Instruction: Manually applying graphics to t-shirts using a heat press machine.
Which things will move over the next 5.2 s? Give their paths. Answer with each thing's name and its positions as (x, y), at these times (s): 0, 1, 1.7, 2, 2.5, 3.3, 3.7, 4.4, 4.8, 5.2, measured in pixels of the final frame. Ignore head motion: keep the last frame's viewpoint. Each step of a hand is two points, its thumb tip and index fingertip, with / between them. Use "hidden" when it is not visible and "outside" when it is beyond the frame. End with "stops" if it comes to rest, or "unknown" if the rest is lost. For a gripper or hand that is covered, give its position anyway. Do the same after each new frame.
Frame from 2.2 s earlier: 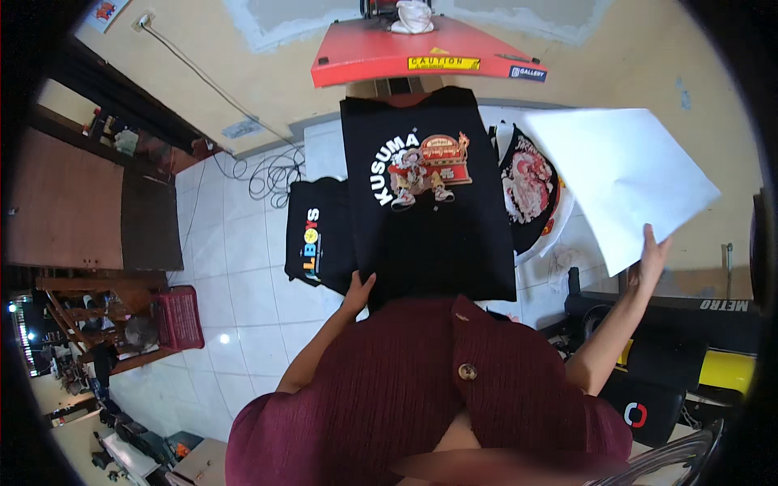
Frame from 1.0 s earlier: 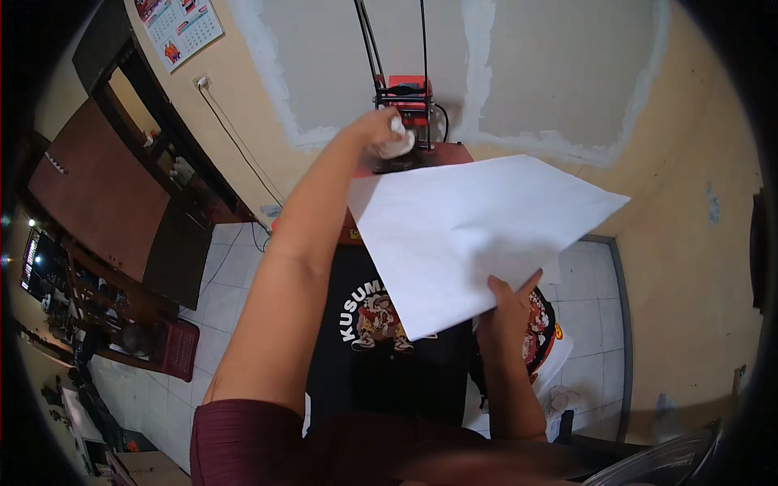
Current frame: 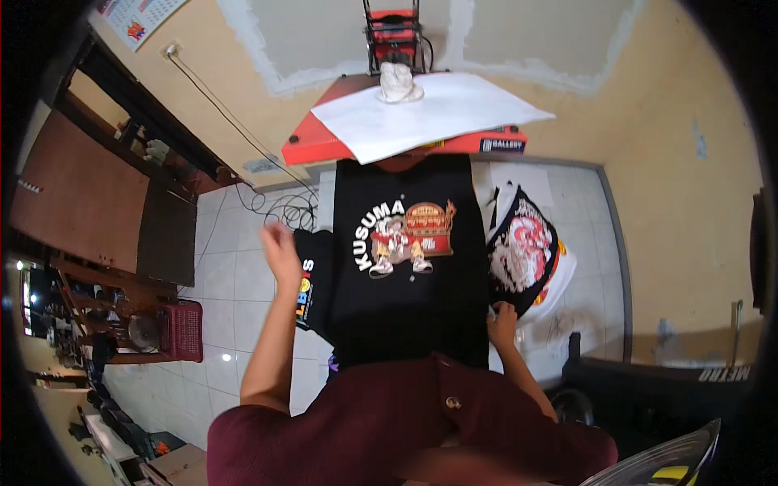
black KUSUMA t-shirt: (410, 261) (410, 273) (496, 304) (567, 249) (610, 189) (523, 250) (540, 255) stops
left hand: (300, 232)/(297, 229) (339, 347)/(339, 349) (354, 236)/(371, 193) (536, 183)/(545, 184) (551, 178)/(551, 175) (498, 281)/(499, 275) (297, 293)/(296, 295) (303, 287)/(297, 284) (295, 292)/(290, 289) (289, 287)/(286, 289)
right hand: (488, 314)/(497, 304) (493, 337)/(496, 336) (702, 270)/(691, 250) (686, 194)/(685, 195) (699, 261)/(696, 261) (530, 320)/(537, 313) (472, 290)/(473, 279) (428, 323)/(424, 310) stops

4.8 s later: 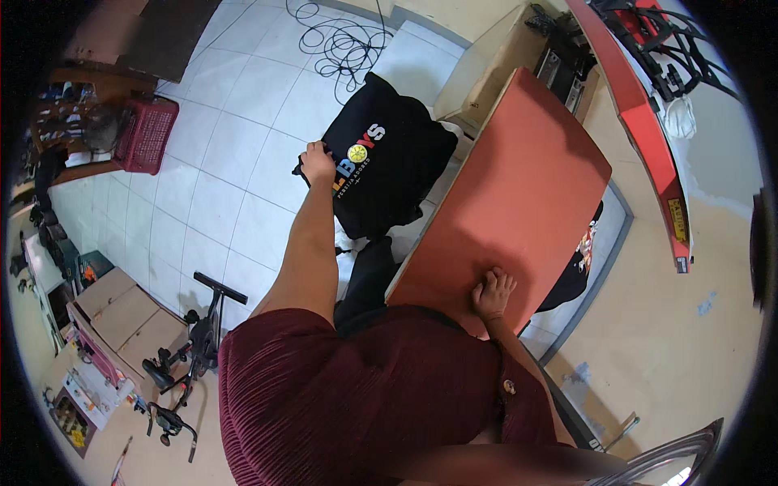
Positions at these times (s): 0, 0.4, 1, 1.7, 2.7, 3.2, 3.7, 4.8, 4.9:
black VILL BOYS t-shirt: (379, 156) (382, 156) (474, 364) (600, 444) (550, 334) (497, 221) (508, 234) (509, 219) (509, 219)
left hand: (328, 152)/(321, 144) (321, 142)/(316, 142) (444, 263)/(440, 256) (551, 416)/(560, 416) (496, 200)/(476, 193) (449, 96)/(443, 105) (462, 135)/(450, 113) (409, 238)/(393, 229) (409, 240)/(396, 232)
right hand: (479, 284)/(487, 273) (478, 285)/(486, 273) (480, 283)/(506, 241) (669, 392)/(678, 390) (628, 301)/(631, 298) (589, 218)/(587, 214) (585, 230)/(600, 231) (664, 260)/(701, 254) (642, 223)/(673, 205)

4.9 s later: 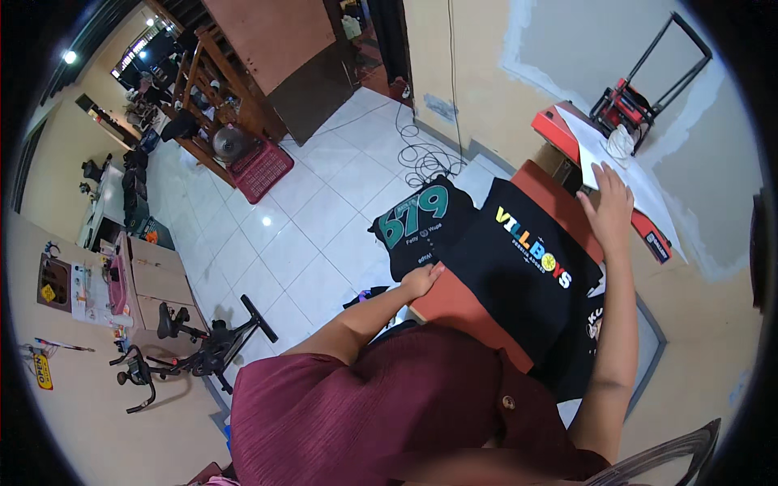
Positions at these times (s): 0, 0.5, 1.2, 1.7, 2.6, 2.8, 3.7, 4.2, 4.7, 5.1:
white paper sheet: (626, 176) (626, 176) (626, 176) (626, 176) (626, 176) (623, 179) (565, 321) (521, 270) (521, 261) (519, 262)
white cloth wad: (620, 143) (617, 142) (617, 148) (613, 149) (606, 265) (597, 237) (589, 404) (568, 382) (542, 355) (557, 340)
left hand: (442, 267)/(434, 269) (440, 270)/(433, 272) (440, 272)/(432, 271) (437, 272)/(429, 275) (449, 258)/(445, 242) (510, 229)/(515, 232) (507, 288)/(515, 269) (469, 239)/(475, 228) (471, 224)/(474, 195) (486, 302)/(498, 290)
right hand: (589, 194)/(601, 168) (621, 143)/(633, 131) (616, 159)/(625, 142) (606, 152)/(609, 131) (621, 231)/(639, 212) (615, 215)/(629, 195) (623, 383)/(636, 362) (603, 368)/(603, 361) (572, 347)/(563, 346) (558, 339)/(570, 337)

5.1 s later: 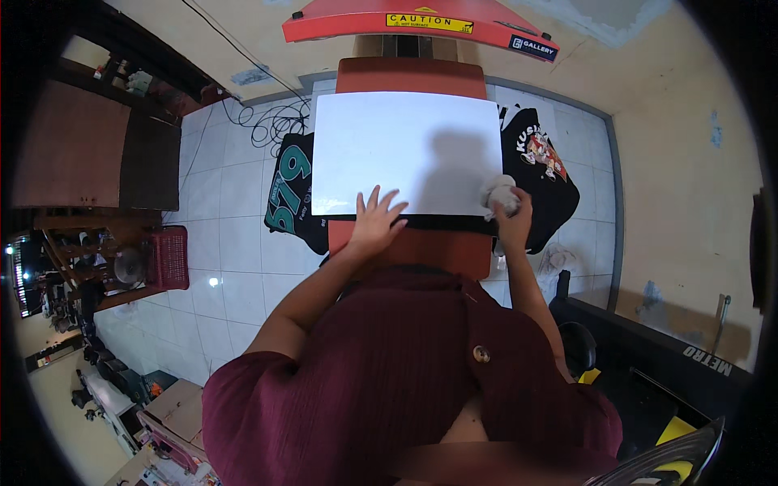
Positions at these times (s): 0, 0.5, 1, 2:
white cloth wad: (501, 198) (471, 166) (472, 106) (412, 179)
right hand: (498, 203)/(509, 192) (468, 176)/(467, 160) (470, 102)/(472, 93) (410, 187)/(406, 174)

